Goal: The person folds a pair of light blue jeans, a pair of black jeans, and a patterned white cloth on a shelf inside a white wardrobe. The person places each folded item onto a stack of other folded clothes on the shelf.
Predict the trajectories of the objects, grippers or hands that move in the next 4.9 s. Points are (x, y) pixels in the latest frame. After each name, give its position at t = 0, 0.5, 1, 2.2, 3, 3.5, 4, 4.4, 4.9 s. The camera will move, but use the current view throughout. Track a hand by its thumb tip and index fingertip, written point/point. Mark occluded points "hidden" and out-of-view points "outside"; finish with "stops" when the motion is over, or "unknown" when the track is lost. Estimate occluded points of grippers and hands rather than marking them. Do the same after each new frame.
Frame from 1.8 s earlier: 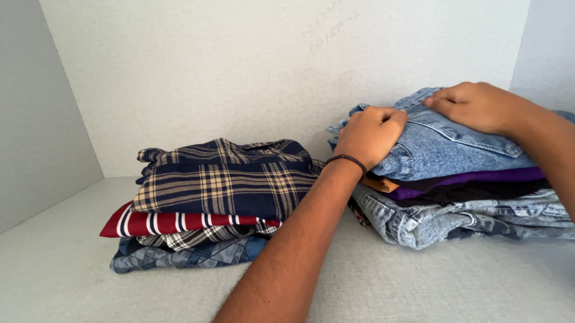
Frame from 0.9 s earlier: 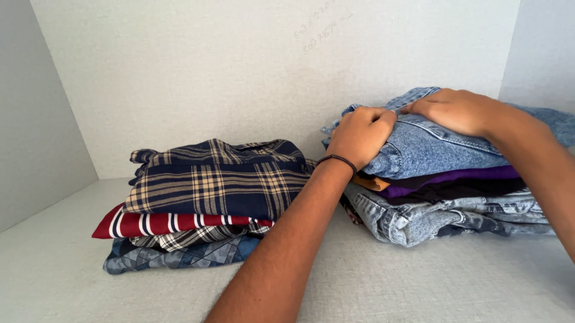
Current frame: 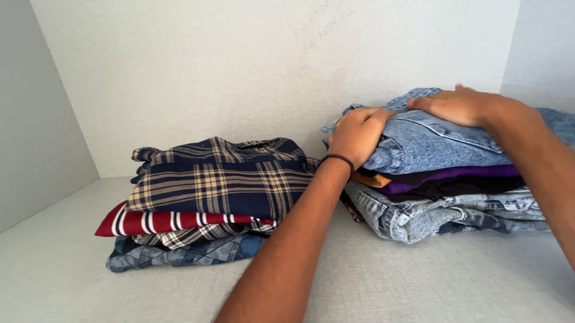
left hand: (386, 113)/(393, 116) (368, 101)/(347, 108) (294, 155)/(270, 155) (442, 198)/(414, 118) (440, 175)/(412, 121) (439, 175)/(412, 119) (441, 173)/(412, 117) stops
right hand: (412, 107)/(416, 103) (414, 102)/(425, 103) (411, 101)/(422, 101) (412, 94)/(406, 101) (403, 103)/(400, 109) (417, 98)/(410, 102) (435, 91)/(446, 92) (410, 101)/(407, 108) (427, 102)/(409, 96)

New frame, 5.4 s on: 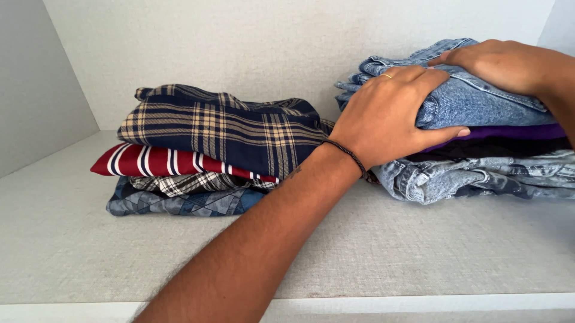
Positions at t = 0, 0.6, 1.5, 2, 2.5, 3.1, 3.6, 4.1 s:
left hand: (469, 138)/(444, 76) (469, 138)/(441, 77) (468, 135)/(444, 72) (468, 135)/(444, 72) (475, 127)/(447, 74) (317, 130)/(282, 86) (279, 120)/(258, 102) outside
right hand: (460, 73)/(440, 59) (457, 66)/(439, 65) (434, 48)/(431, 73) (454, 52)/(442, 60) (461, 54)/(453, 58) (454, 57)/(462, 51) unknown

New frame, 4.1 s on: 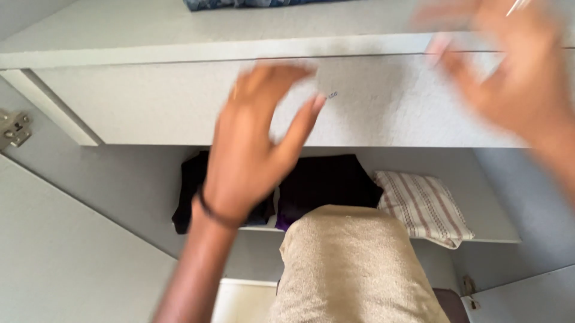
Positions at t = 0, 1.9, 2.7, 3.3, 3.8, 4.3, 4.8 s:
black jeans: (196, 184) (272, 272) (355, 293) (356, 273) (356, 274) (329, 267) (292, 272)

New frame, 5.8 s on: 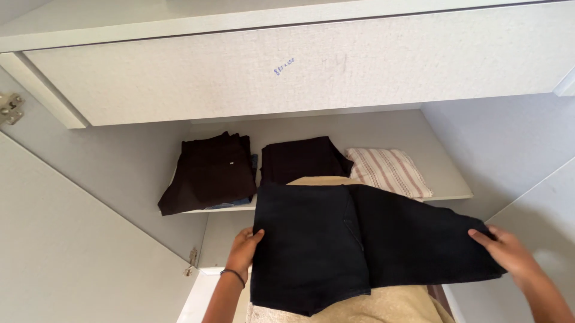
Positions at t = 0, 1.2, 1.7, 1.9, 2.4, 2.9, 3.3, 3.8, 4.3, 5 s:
black jeans: (355, 242) (336, 245) (332, 246) (330, 248) (333, 247) (326, 248) (323, 247) (325, 236) (348, 251) (353, 254)
left hand: (264, 230)/(261, 229) (329, 235)/(315, 212) (314, 235)/(286, 214) (299, 223)/(275, 206) (272, 244)/(257, 241) (348, 304)/(310, 241) (240, 251)/(239, 238) (257, 266)/(251, 243) (344, 297)/(340, 277) (269, 234)/(268, 241)
right hand: (470, 230)/(476, 231) (346, 238)/(354, 214) (345, 240)/(352, 219) (346, 241)/(351, 220) (350, 249)/(362, 225) (363, 237)/(339, 226) (313, 260)/(302, 255) (344, 230)/(348, 225) (446, 241)/(458, 231) (445, 247)/(452, 249)

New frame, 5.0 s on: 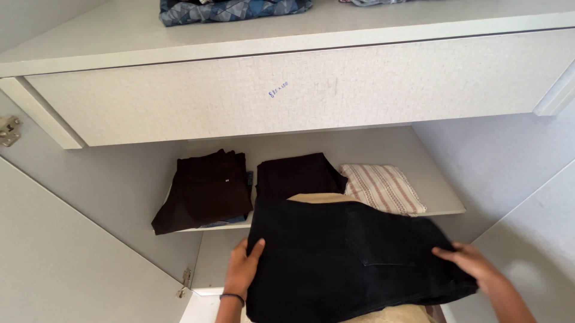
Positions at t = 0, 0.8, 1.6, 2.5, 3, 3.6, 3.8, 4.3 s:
black jeans: (346, 258) (331, 265) (340, 257) (339, 260) (334, 262) (330, 258) stops
left hand: (263, 240)/(262, 247) (227, 268)/(227, 277) (230, 243)/(225, 244) (268, 260)/(258, 237) (336, 249)/(321, 223) (305, 269)/(281, 244) (296, 286)/(273, 261) (271, 282)/(253, 268)
right hand: (435, 250)/(441, 252) (419, 263)/(424, 257) (437, 249)/(448, 245) (422, 264)/(435, 259) (354, 231)/(362, 209) (390, 261)/(399, 239) (401, 265)/(404, 245) (404, 262)/(404, 247)

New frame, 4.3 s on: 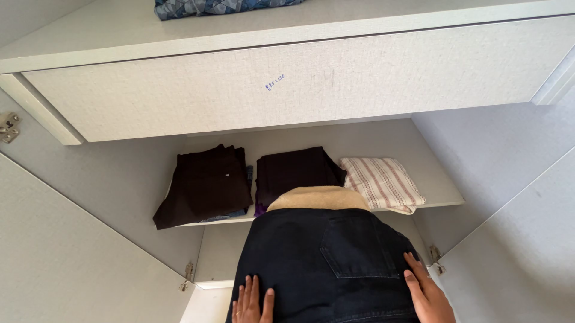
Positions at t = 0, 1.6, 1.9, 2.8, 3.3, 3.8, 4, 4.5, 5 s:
black jeans: (331, 267) (339, 272) (341, 262) (353, 240) (347, 235) (355, 245) (358, 248) (343, 264) (341, 263)
left hand: (271, 291)/(253, 277) (347, 217)/(323, 216) (355, 199)/(338, 200) (315, 185)/(293, 190) (329, 237)/(296, 217) (312, 240)/(294, 244) (316, 229)/(308, 230) (300, 267)/(278, 242) (330, 275)/(313, 244)
right hand: (408, 270)/(408, 254) outside/(402, 300) (403, 249)/(415, 232) (310, 308)/(328, 283) (385, 251)/(383, 242) (397, 226)/(400, 235) (390, 228)/(405, 224) (391, 265)/(408, 248) (379, 260)/(391, 248)

